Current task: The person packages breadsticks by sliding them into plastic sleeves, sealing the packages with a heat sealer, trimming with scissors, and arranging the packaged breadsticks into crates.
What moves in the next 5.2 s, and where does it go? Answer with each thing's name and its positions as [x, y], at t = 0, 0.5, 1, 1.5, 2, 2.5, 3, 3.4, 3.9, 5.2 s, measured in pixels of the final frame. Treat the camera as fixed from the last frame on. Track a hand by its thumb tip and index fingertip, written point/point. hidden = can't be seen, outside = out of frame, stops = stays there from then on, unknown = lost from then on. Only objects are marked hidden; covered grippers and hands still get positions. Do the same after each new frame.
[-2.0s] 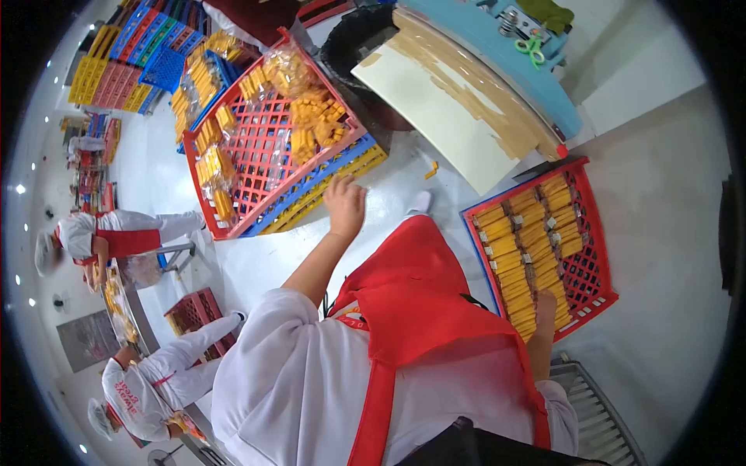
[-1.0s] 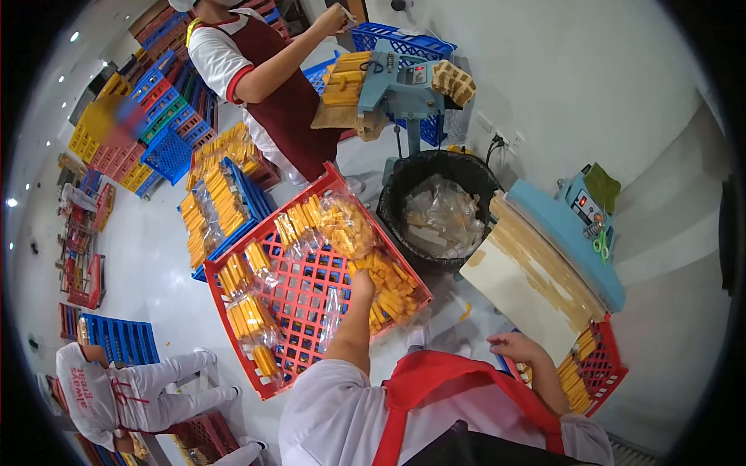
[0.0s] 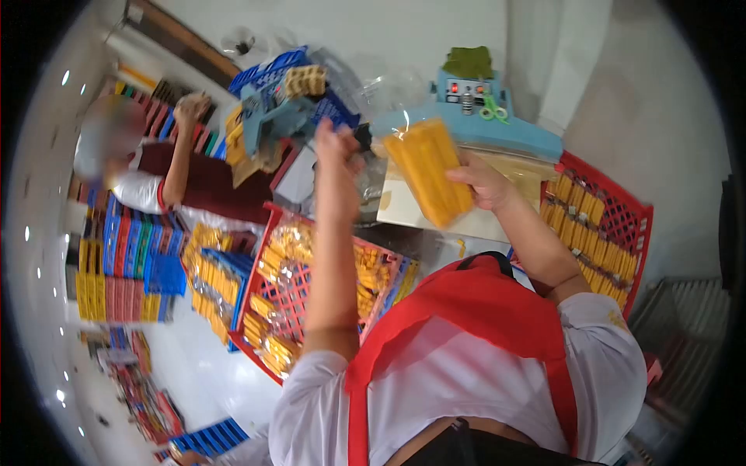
clear bag of yellow breadsticks: [429, 170] [463, 174] [460, 175] [461, 184] [458, 199] [456, 205] [457, 199] [457, 199] [454, 203] [460, 207]
left hand: [344, 131]/[332, 125] [471, 175]/[434, 128] [456, 178]/[447, 162] [442, 164]/[441, 166] [439, 177]/[440, 177] [445, 173]/[447, 172] [444, 157]/[444, 159] [447, 169]/[452, 168] [449, 174]/[456, 169] [449, 184]/[451, 178]
right hand: [450, 175]/[424, 155] [488, 171]/[470, 143] [479, 177]/[484, 156] [471, 159]/[471, 158] [464, 178]/[468, 181] [464, 176]/[466, 175] [464, 159]/[473, 154] [464, 163]/[464, 163] [461, 163]/[459, 160] [473, 174]/[471, 176]

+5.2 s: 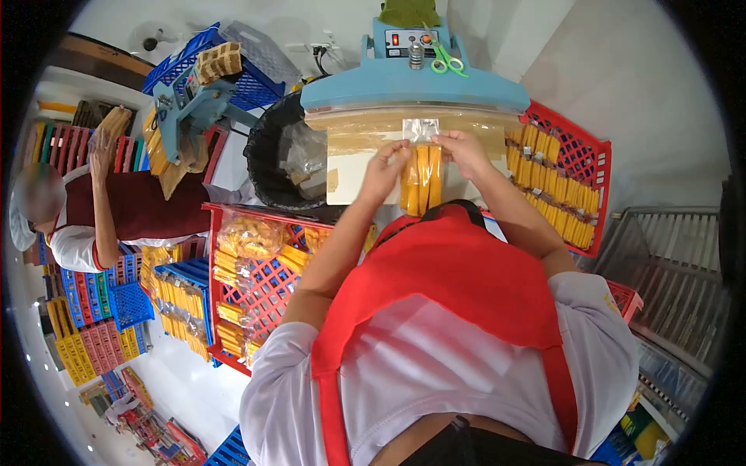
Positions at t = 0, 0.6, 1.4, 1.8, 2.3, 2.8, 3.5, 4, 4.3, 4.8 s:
clear bag of yellow breadsticks: [421, 175] [381, 147] [338, 146] stops
clear bag of yellow breadsticks: hidden hidden hidden [290, 248] [311, 253] [278, 256] [282, 167] [353, 151] [346, 146] [423, 131]
left hand: [407, 154]/[407, 144] [372, 117]/[372, 114] [345, 176]/[314, 149] [341, 188]/[305, 159] [326, 256]/[313, 254] [266, 256]/[271, 253] [307, 150]/[256, 119] [301, 119]/[333, 88] [316, 109]/[373, 84] [415, 150]/[395, 119]
right hand: [433, 137]/[430, 140] [396, 114]/[397, 117] [344, 124]/[356, 116] [343, 128]/[347, 122] [388, 153]/[387, 153] [357, 202]/[353, 199] [351, 148]/[333, 99] [368, 104]/[333, 84] [329, 79]/[328, 78] [428, 146]/[437, 119]

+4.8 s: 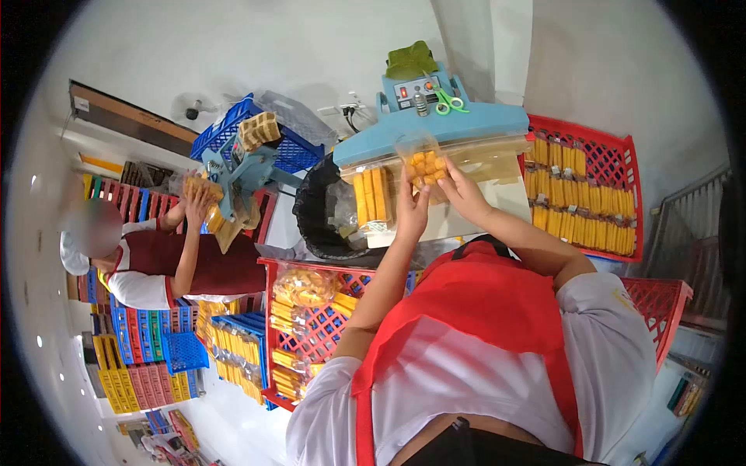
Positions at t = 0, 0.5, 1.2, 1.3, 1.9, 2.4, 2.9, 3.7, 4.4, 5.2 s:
clear bag of yellow breadsticks: [424, 167] [431, 170] [442, 211] [441, 209] [444, 203] [450, 206] [452, 207] [458, 202] [467, 195] [456, 183]
left hand: [430, 187]/[409, 163] [410, 160]/[414, 157] [431, 181]/[430, 183] [431, 179]/[433, 179] [429, 171]/[431, 172] [443, 182]/[445, 175] [445, 184]/[450, 178] [447, 182]/[451, 167] [457, 170]/[450, 162] [443, 156]/[438, 153]
right hand: [440, 180]/[445, 155] [435, 148]/[434, 148] [451, 179]/[451, 179] [452, 176]/[452, 177] [453, 166]/[455, 156] [459, 166]/[457, 153] [458, 180]/[453, 181] [459, 165]/[456, 166] [470, 156]/[470, 157] [457, 157]/[460, 151]

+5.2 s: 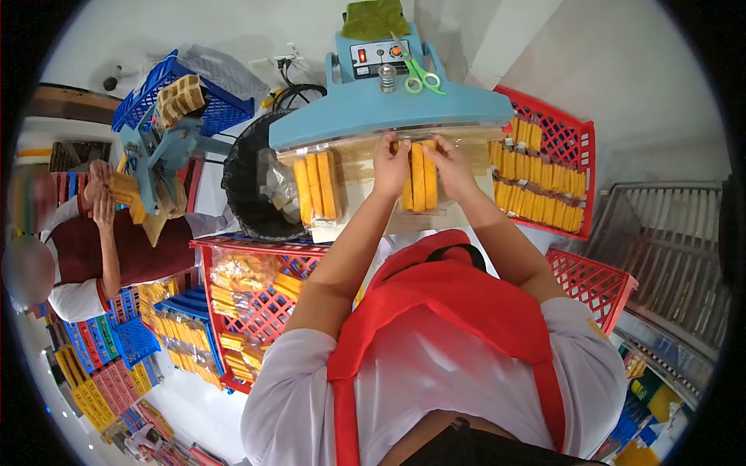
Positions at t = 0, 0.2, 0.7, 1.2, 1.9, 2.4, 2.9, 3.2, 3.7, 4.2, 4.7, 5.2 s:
clear bag of yellow breadsticks: [420, 176] [417, 175] [366, 180] [358, 180] stops
clear bag of yellow breadsticks: [288, 288] [288, 288] [288, 288] [288, 288] [284, 288] [281, 309] [306, 303] [323, 243] [328, 207] [386, 193] [435, 170] [447, 184]
left hand: [407, 141]/[398, 134] [401, 140]/[391, 136] [362, 231]/[353, 206] [346, 246]/[337, 236] [312, 295]/[299, 287] [268, 318]/[267, 313] [225, 326]/[239, 315] [151, 255]/[160, 206] [266, 229]/[247, 177] [361, 180]/[351, 139] [429, 170]/[414, 142] [428, 169]/[428, 161]
right hand: [426, 147]/[428, 137] [417, 150]/[421, 135] [365, 158]/[366, 145] [355, 160]/[355, 152] [363, 219]/[354, 184] [363, 225]/[344, 198] [327, 267]/[297, 254] [396, 248]/[322, 235] [376, 207]/[344, 158] [418, 208]/[417, 142] [455, 164]/[458, 136] [470, 165]/[468, 162]

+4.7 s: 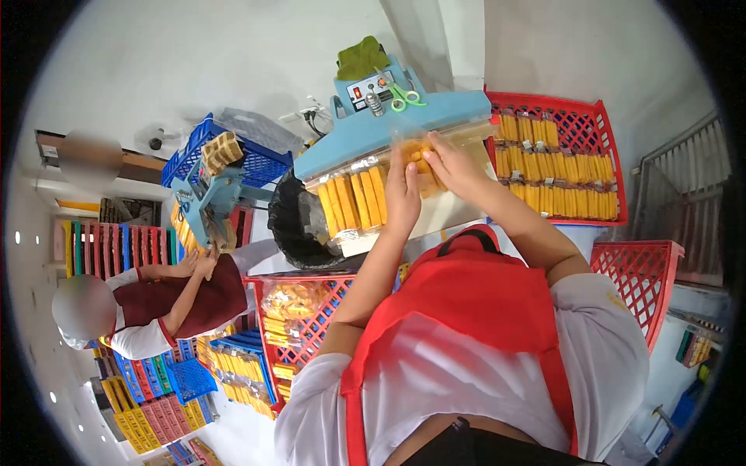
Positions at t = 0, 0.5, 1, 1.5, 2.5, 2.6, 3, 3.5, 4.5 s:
clear bag of yellow breadsticks: [420, 165] [428, 173] [433, 204] [433, 200] [442, 205] [441, 207] [446, 202] [447, 192] [446, 191]
left hand: [412, 165]/[398, 147] [409, 163]/[409, 158] [421, 194]/[420, 191] [419, 184]/[422, 184] [426, 191]/[426, 188] [426, 192]/[426, 191] [427, 190]/[432, 190] [429, 169]/[434, 171] [460, 193]/[432, 148]
right hand: [430, 154]/[432, 133] [438, 149]/[439, 149] [451, 186]/[451, 183] [446, 176]/[443, 172] [454, 186]/[450, 185] [457, 185]/[454, 183] [459, 188]/[459, 188] [476, 183]/[469, 175] [439, 181]/[446, 173]

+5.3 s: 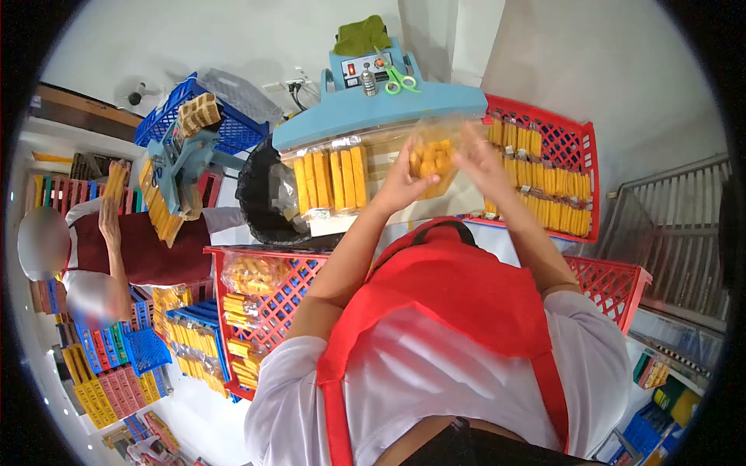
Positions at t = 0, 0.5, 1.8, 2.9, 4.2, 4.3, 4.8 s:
clear bag of yellow breadsticks: [432, 164] [430, 162] [430, 198] [432, 203] [437, 192] [437, 185] [425, 158]
left hand: [441, 180]/[417, 134] [413, 151]/[405, 134] [418, 158]/[418, 160] [422, 173]/[427, 168] [429, 171]/[421, 157] [430, 160]/[422, 148] [408, 132]/[395, 131]
right hand: [460, 150]/[462, 124] [445, 148]/[441, 135] [437, 162]/[437, 159] [441, 161]/[439, 157] [443, 152]/[442, 156] [444, 144]/[444, 148] [425, 141]/[424, 136]

